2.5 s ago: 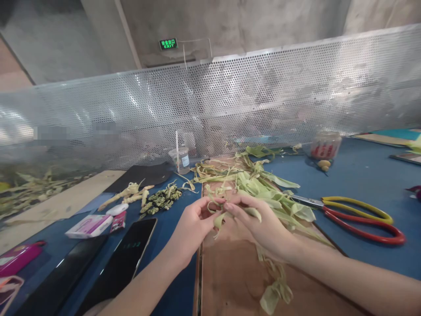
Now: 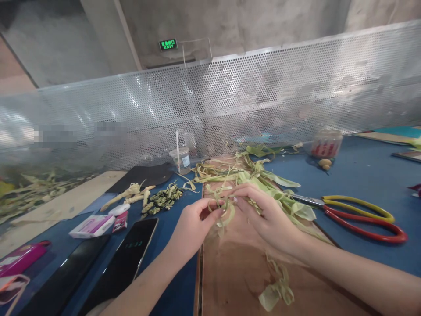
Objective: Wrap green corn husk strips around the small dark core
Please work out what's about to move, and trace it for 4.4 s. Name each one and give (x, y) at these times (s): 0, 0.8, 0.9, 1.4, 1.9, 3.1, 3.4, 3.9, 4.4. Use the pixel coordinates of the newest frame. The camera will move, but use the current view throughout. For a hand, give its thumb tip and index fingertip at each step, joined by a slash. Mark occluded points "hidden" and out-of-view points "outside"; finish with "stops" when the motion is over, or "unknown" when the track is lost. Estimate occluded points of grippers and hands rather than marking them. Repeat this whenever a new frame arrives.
green corn husk strips around a small dark core: (226, 207) (228, 218) (229, 220) (228, 220) (228, 223) (223, 210) (222, 206) (225, 207) (221, 215)
left hand: (224, 210)/(225, 210) (232, 222)/(236, 225) (232, 222)/(237, 224) (234, 225)/(235, 224) (236, 230)/(233, 231) (223, 209)/(219, 217) (220, 206)/(219, 214) (225, 210)/(225, 219) (229, 220)/(229, 223)
right hand: (240, 201)/(230, 204) (236, 202)/(228, 207) (235, 202)/(227, 206) (234, 205)/(223, 205) (232, 207)/(230, 217) (239, 204)/(236, 204) (249, 188)/(245, 188) (243, 204)/(228, 205) (233, 217)/(216, 216)

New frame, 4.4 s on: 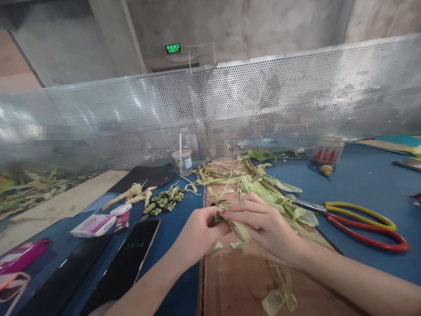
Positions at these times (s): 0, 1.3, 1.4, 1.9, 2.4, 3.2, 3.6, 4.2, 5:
green corn husk strips around a small dark core: (226, 218) (226, 220) (228, 221) (231, 225) (235, 231) (231, 217) (225, 210) (227, 213) (229, 223)
left hand: (233, 223)/(233, 226) (232, 222)/(232, 229) (232, 223)/(232, 230) (228, 231)/(232, 236) (243, 245)/(241, 249) (235, 219)/(231, 229) (230, 213)/(225, 223) (234, 222)/(232, 225) (228, 209)/(229, 238)
right hand: (238, 220)/(221, 218) (243, 221)/(221, 218) (239, 214)/(225, 223) (231, 219)/(221, 205) (242, 195)/(228, 196) (243, 197)/(240, 201) (238, 222)/(231, 219) (244, 217)/(238, 228) (250, 229)/(259, 239)

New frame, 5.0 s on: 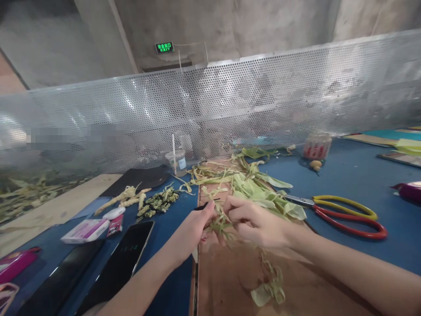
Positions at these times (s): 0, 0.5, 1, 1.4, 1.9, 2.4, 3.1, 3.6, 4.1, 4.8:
green corn husk strips around a small dark core: (219, 221) (222, 226) (218, 217) (217, 211) (215, 205) (214, 212) (210, 214) (207, 215) (214, 215) (215, 216)
left hand: (218, 208)/(220, 236) (225, 214)/(224, 231) (214, 207)/(215, 218) (207, 202)/(205, 216) (200, 194)/(203, 204) (204, 197)/(204, 203) (197, 193)/(198, 202) (196, 194)/(199, 204) (204, 198)/(207, 209) (210, 204)/(213, 206)
right hand: (240, 226)/(248, 235) (238, 235)/(242, 243) (240, 229)/(244, 235) (244, 220)/(254, 222) (242, 212)/(252, 219) (241, 220)/(253, 224) (230, 240)/(231, 242) (236, 243)/(239, 245) (231, 240)/(214, 197) (215, 228)/(213, 221)

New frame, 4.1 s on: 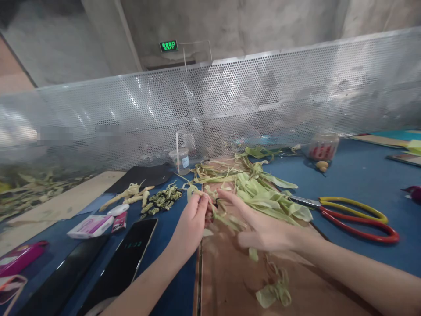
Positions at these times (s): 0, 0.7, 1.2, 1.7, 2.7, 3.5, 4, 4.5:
green corn husk strips around a small dark core: (218, 214) (219, 215) (222, 210) (224, 204) (222, 208) (221, 209) (221, 211) (225, 211)
left hand: (208, 196)/(211, 208) (214, 202)/(217, 205) unknown
right hand: (235, 240)/(218, 195) (218, 227)/(217, 220) (223, 221)/(224, 217) (232, 213)/(229, 208) (235, 211)/(221, 194) (233, 214)/(224, 192) (232, 216)/(230, 215) (236, 213)/(237, 220)

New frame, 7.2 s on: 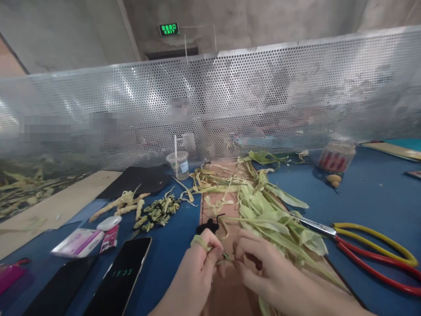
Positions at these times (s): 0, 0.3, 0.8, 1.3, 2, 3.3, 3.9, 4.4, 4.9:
green corn husk strips around a small dark core: (224, 256) (227, 259) (230, 256) (229, 252) (229, 255) (235, 252) (232, 247) (233, 255) (235, 252)
left hand: (222, 243)/(221, 261) (223, 246)/(222, 265) (223, 244)/(219, 264) (223, 244)/(221, 253) (224, 248)/(225, 258) (227, 253)/(232, 273) (229, 251)/(233, 244) (228, 254)/(231, 259) (225, 251)/(227, 240)
right hand: (247, 266)/(251, 272) (249, 268)/(256, 272) (247, 256)/(259, 267) (236, 265)/(245, 262) (240, 266)/(238, 277) (245, 261)/(242, 257) (239, 257)/(232, 248) (240, 267)/(240, 266) (243, 261)/(239, 259)

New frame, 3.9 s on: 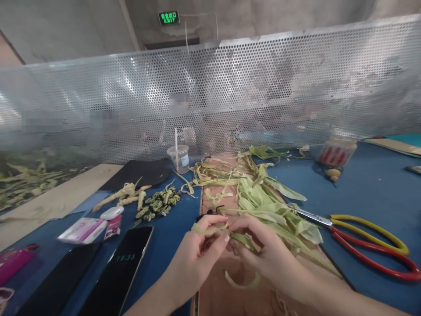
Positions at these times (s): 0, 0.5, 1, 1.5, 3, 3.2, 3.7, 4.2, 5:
green corn husk strips around a small dark core: (230, 234) (231, 241) (232, 239) (236, 243) (226, 239) (229, 237) (229, 238) (231, 240) (233, 240)
left hand: (226, 237)/(231, 232) (226, 240)/(229, 246) (223, 238)/(225, 228) (230, 243)/(232, 239) (222, 229)/(222, 239) (225, 235)/(225, 230) (226, 236)/(226, 231) (227, 241)/(226, 230) (232, 240)/(224, 241)
right hand: (236, 244)/(230, 235) (237, 252)/(237, 251) (240, 248)/(237, 245) (237, 231)/(235, 223) (235, 246)/(241, 260) (236, 234)/(236, 249) (235, 243)/(240, 253) (238, 246)/(246, 256) (239, 243)/(242, 254)

